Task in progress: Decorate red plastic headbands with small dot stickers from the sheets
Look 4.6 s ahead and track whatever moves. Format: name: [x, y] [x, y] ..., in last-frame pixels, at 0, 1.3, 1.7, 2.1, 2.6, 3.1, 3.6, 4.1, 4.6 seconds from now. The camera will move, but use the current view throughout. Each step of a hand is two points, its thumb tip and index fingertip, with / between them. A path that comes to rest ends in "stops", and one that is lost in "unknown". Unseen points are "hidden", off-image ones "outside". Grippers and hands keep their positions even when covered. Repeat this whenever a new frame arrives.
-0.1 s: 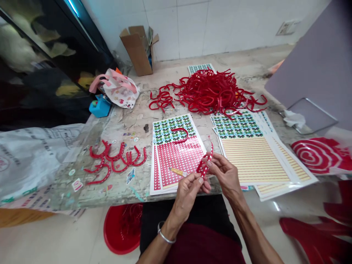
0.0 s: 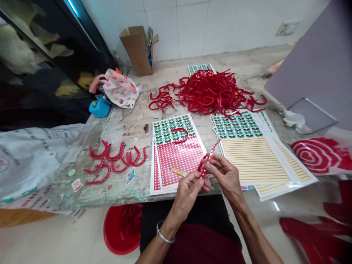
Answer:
red polka-dot sticker strip: [211, 153] [206, 167] [207, 167] [207, 161] [206, 158] [212, 155] [221, 154] [213, 154] [212, 155]
left hand: [205, 178]/[210, 180] [205, 180]/[212, 183] [206, 181]/[212, 183] [205, 181]/[209, 184] [205, 181]/[208, 183] [205, 180]/[210, 180] [205, 177]/[209, 178] [205, 179]/[209, 182] [204, 177]/[206, 186]
right hand: [207, 166]/[208, 156] [210, 165]/[207, 157] [213, 162]/[205, 158] [211, 163]/[209, 163] [208, 164]/[207, 166] [211, 160]/[211, 162] [215, 165]/[217, 167] [210, 161]/[212, 163] [208, 163]/[208, 163]

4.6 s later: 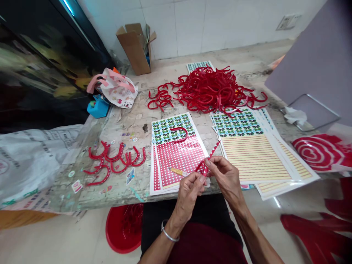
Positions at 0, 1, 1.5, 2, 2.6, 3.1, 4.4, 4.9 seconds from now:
red plastic headband: [202, 166] [202, 169] [204, 167] [204, 167] [204, 171] [204, 171] [202, 186] [210, 191]
red polka-dot sticker strip: [212, 154] [205, 160] [208, 161] [207, 163] [206, 170] [205, 174] hidden hidden
left hand: [203, 177]/[206, 186] [203, 181]/[209, 180] [203, 183]/[208, 181] [203, 181]/[206, 184] [202, 182]/[207, 183] [201, 186]/[207, 187] [195, 227]/[206, 226] [213, 234]/[218, 244]
right hand: [207, 163]/[208, 163] [202, 176]/[205, 179] [204, 173]/[207, 177] [203, 172]/[206, 177] [207, 167]/[209, 171] [208, 167]/[210, 175] [209, 203]/[203, 188] [219, 217]/[215, 194]

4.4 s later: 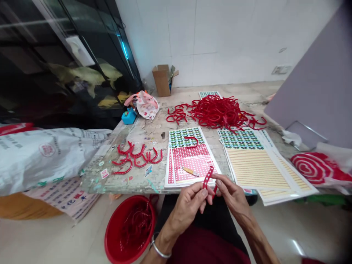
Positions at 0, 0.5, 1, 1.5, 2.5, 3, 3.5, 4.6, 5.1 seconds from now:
red plastic headband: [210, 180] [216, 184] [216, 179] [214, 174] [159, 158] stops
red plastic headband: [193, 142] [193, 142] [193, 142] [193, 142] [193, 142] [190, 140] [197, 150] [175, 154] [179, 155]
left hand: [207, 189]/[214, 193] [219, 200]/[222, 210] [214, 185]/[218, 193] [208, 174]/[213, 181] [158, 161]/[161, 156] [165, 161]/[167, 158] [182, 150]/[187, 148] [173, 160]/[176, 163] [176, 162]/[178, 164]
right hand: [216, 184]/[211, 177] [223, 191]/[220, 177] [219, 174]/[219, 172] [218, 159]/[215, 166] [207, 155]/[205, 163] [192, 143]/[190, 144] [199, 140]/[195, 143] [186, 168]/[187, 171] [180, 174]/[181, 176]

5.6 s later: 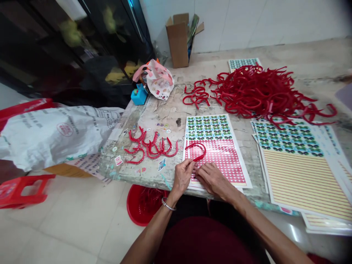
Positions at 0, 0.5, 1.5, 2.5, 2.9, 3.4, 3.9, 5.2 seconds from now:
red plastic headband: [198, 150] [198, 150] [197, 150] [201, 149] [248, 143] [237, 132] [246, 137] [245, 159]
small yellow-handled knife: hidden hidden hidden outside [263, 165] [254, 180] [232, 174] hidden
red polka-dot sticker strip: hidden hidden hidden outside [238, 166] [238, 157] [242, 159] [250, 156]
left hand: [195, 162]/[197, 163] [196, 162]/[198, 163] [196, 162]/[198, 163] [198, 163]/[198, 164] [232, 158]/[234, 160] [226, 148]/[229, 150] [231, 155]/[236, 156] [238, 171]/[243, 173]
right hand: [198, 177]/[197, 177] [198, 178]/[198, 179] [198, 178]/[199, 179] outside [247, 168]/[252, 168] [236, 177]/[243, 177] [249, 162]/[241, 161] [242, 165]/[240, 164]

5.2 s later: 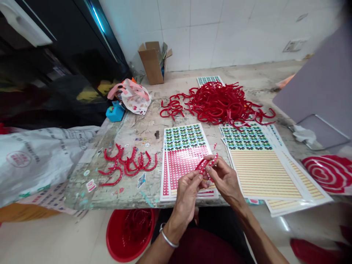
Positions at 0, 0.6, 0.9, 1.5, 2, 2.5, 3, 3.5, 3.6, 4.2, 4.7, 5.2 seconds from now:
red plastic headband: [205, 163] [205, 163] [205, 164] [204, 165] [204, 165] [204, 167] [204, 168] [203, 170] [203, 170] [206, 172] stops
red polka-dot sticker strip: [212, 159] [213, 161] [213, 161] [214, 161] [214, 161] [214, 163] [231, 165] [226, 162] [223, 159] [220, 158] [222, 160] [222, 161]
left hand: [204, 174]/[208, 175] [205, 175]/[208, 176] [205, 176]/[207, 178] [205, 176]/[208, 178] [204, 177]/[208, 180] [204, 174]/[206, 181] [204, 175]/[207, 182] [204, 176]/[207, 183] [204, 176]/[207, 183] [208, 180]/[212, 186] [210, 177]/[214, 185] [211, 181]/[212, 189]
right hand: [207, 169]/[206, 168] [208, 168]/[208, 167] [208, 168]/[209, 170] [207, 169]/[206, 168] [207, 170]/[207, 169] [210, 169]/[206, 168] [211, 169]/[206, 169] [209, 170]/[205, 166] [209, 169]/[205, 165] [211, 170]/[208, 170] [211, 175]/[208, 176] [213, 171]/[209, 169]

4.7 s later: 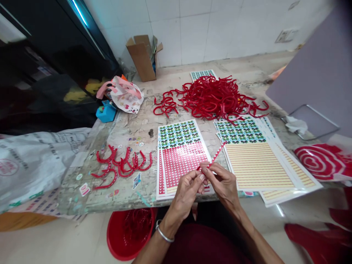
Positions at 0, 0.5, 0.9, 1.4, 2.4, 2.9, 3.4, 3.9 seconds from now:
red plastic headband: [201, 170] [202, 171] [203, 172] [202, 172] [205, 174] [206, 175] [206, 171] [208, 176]
red polka-dot sticker strip: [216, 155] [215, 157] [215, 159] [212, 157] [211, 165] [209, 173] [206, 171] hidden
left hand: [204, 174]/[209, 181] [205, 177]/[207, 185] [205, 178]/[205, 185] [204, 177]/[205, 187] [208, 184]/[212, 188] [210, 186]/[214, 189] [206, 184]/[210, 192] [206, 187]/[210, 193]
right hand: [205, 171]/[202, 172] [207, 168]/[204, 166] [207, 168]/[203, 166] [204, 171]/[202, 171] [206, 172]/[203, 168] [207, 172]/[204, 169] [205, 177]/[203, 163] [203, 182]/[201, 166]

